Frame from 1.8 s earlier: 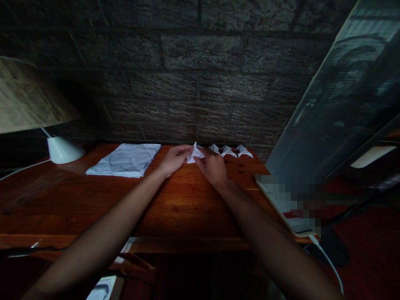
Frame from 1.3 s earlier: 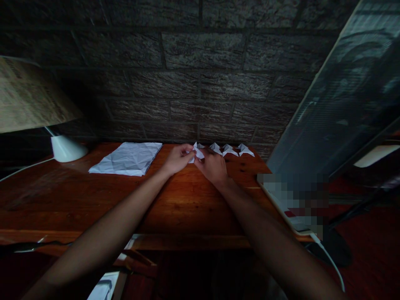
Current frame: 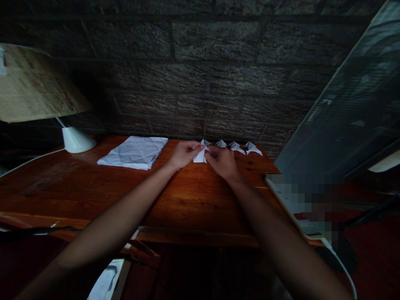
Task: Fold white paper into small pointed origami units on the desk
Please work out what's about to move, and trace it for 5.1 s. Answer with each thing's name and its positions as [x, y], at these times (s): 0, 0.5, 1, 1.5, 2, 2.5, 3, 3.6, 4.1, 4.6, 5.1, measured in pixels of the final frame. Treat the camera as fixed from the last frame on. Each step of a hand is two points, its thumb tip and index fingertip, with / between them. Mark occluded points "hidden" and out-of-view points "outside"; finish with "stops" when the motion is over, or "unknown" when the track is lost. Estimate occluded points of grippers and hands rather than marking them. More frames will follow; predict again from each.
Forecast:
right hand: [206, 151]/[203, 152] [204, 150]/[202, 148] [204, 151]/[204, 144] [204, 150]/[205, 144] [203, 152]/[204, 146] [205, 147]/[203, 144] [206, 144]/[206, 143] [205, 145]/[207, 146] [205, 146]/[206, 150] stops

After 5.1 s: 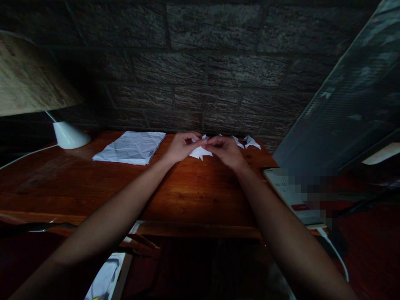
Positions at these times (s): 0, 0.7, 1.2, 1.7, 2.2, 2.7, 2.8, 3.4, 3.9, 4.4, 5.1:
left hand: [207, 141]/[202, 145] [206, 140]/[202, 145] [207, 144]/[204, 148] [206, 140]/[200, 136] [202, 135]/[199, 132] [203, 136]/[200, 135] [204, 137]/[202, 137] [207, 140]/[204, 138] [204, 142]/[205, 138] [204, 146]/[208, 140] [204, 151]/[207, 149]
right hand: [202, 145]/[204, 145] [207, 143]/[205, 142] [208, 141]/[207, 141] [204, 144]/[202, 145] [206, 143]/[208, 136] [203, 147]/[206, 143] [202, 148]/[205, 144] [212, 146]/[208, 143] [207, 139]/[210, 139] [205, 144]/[203, 140] [205, 150]/[206, 150]

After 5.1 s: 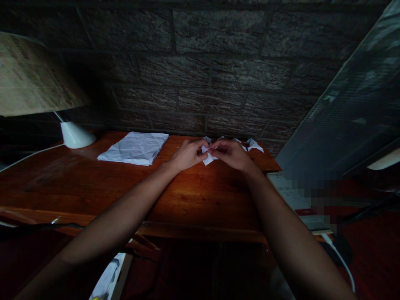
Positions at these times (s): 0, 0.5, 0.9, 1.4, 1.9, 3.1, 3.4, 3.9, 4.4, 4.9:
right hand: [209, 152]/[209, 152] [207, 156]/[206, 154] [208, 153]/[208, 153] [209, 151]/[209, 149] [208, 150]/[210, 148] [208, 148]/[207, 142] stops

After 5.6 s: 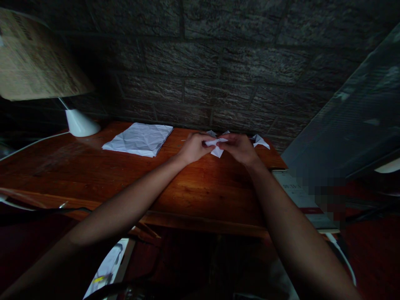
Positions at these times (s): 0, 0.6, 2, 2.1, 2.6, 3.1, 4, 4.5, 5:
right hand: [216, 144]/[215, 140] [217, 144]/[216, 140] [219, 145]/[221, 137] [219, 146]/[221, 137] [220, 146]/[220, 139] [218, 142]/[222, 137] [217, 141]/[224, 134] [219, 138]/[220, 139] [222, 139]/[221, 140]

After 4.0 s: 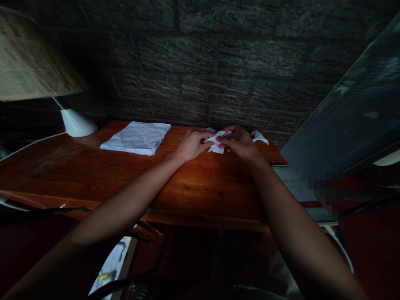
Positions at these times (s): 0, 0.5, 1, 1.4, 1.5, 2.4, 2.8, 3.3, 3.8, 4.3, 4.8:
left hand: [214, 143]/[218, 138] [214, 144]/[217, 139] [215, 146]/[219, 141] [216, 148]/[220, 145] [216, 149]/[220, 146] [218, 145]/[218, 144] [215, 142]/[217, 141] stops
right hand: [215, 138]/[223, 130] [218, 134]/[218, 136] [220, 136]/[220, 136] stops

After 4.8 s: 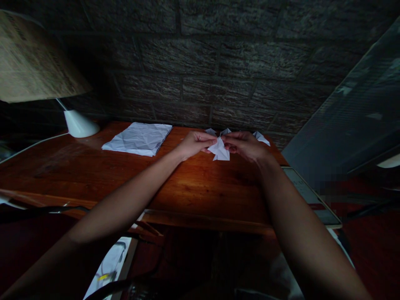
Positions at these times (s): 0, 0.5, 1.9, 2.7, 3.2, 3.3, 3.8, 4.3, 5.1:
white folded origami paper: [219, 149] [220, 150] [221, 149] [222, 149] [222, 150] [222, 150] [222, 152] [217, 141] [219, 145]
left hand: [217, 142]/[220, 140] [219, 144]/[220, 141] [219, 143]/[221, 141] [219, 144]/[221, 142] [220, 144]/[221, 142] [220, 144]/[221, 141] [221, 144]/[221, 142] [216, 134]/[215, 132] [217, 139]/[217, 135]
right hand: [221, 139]/[220, 140] [221, 141]/[220, 142] [221, 139]/[220, 143] [222, 140]/[222, 145] [221, 141]/[222, 145] [221, 141]/[221, 144] [221, 142]/[222, 144] [219, 134]/[222, 130] [218, 140]/[220, 135]

